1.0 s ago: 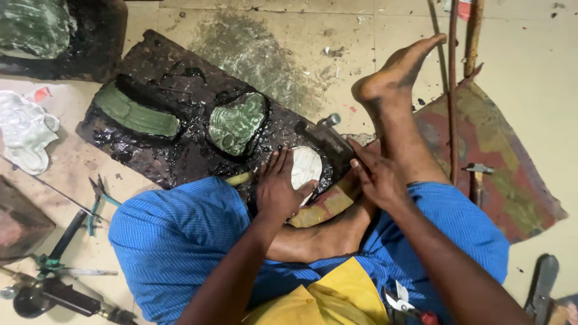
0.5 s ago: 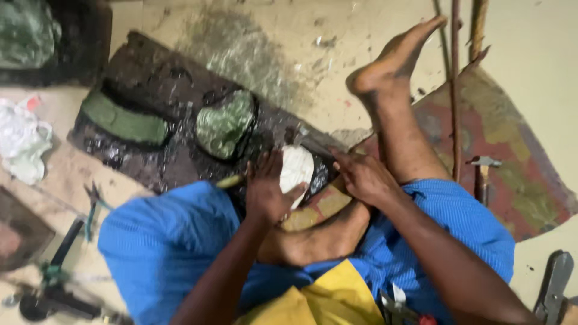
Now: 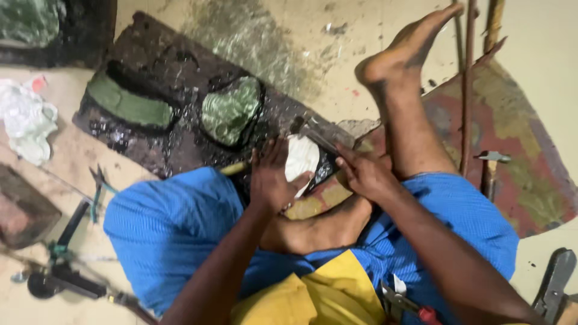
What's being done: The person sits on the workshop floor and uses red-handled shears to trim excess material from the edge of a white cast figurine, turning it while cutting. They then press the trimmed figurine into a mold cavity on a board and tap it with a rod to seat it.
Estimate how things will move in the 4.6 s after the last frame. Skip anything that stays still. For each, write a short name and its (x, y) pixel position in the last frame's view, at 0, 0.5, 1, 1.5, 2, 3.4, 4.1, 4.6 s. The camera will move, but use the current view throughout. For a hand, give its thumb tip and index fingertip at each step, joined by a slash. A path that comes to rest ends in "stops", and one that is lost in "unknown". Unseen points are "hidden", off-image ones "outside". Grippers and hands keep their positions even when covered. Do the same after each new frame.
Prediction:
small metal hammer: (323, 142) (321, 151) (318, 156) (318, 157) (327, 144) (322, 141) (321, 132) (319, 135)
right hand: (345, 157)/(341, 142) (342, 170)/(338, 147) (344, 179)/(332, 150) (339, 176)/(334, 151) (340, 168)/(337, 142) (337, 173)/(328, 146) (339, 157)/(333, 131) (337, 158)/(329, 138)

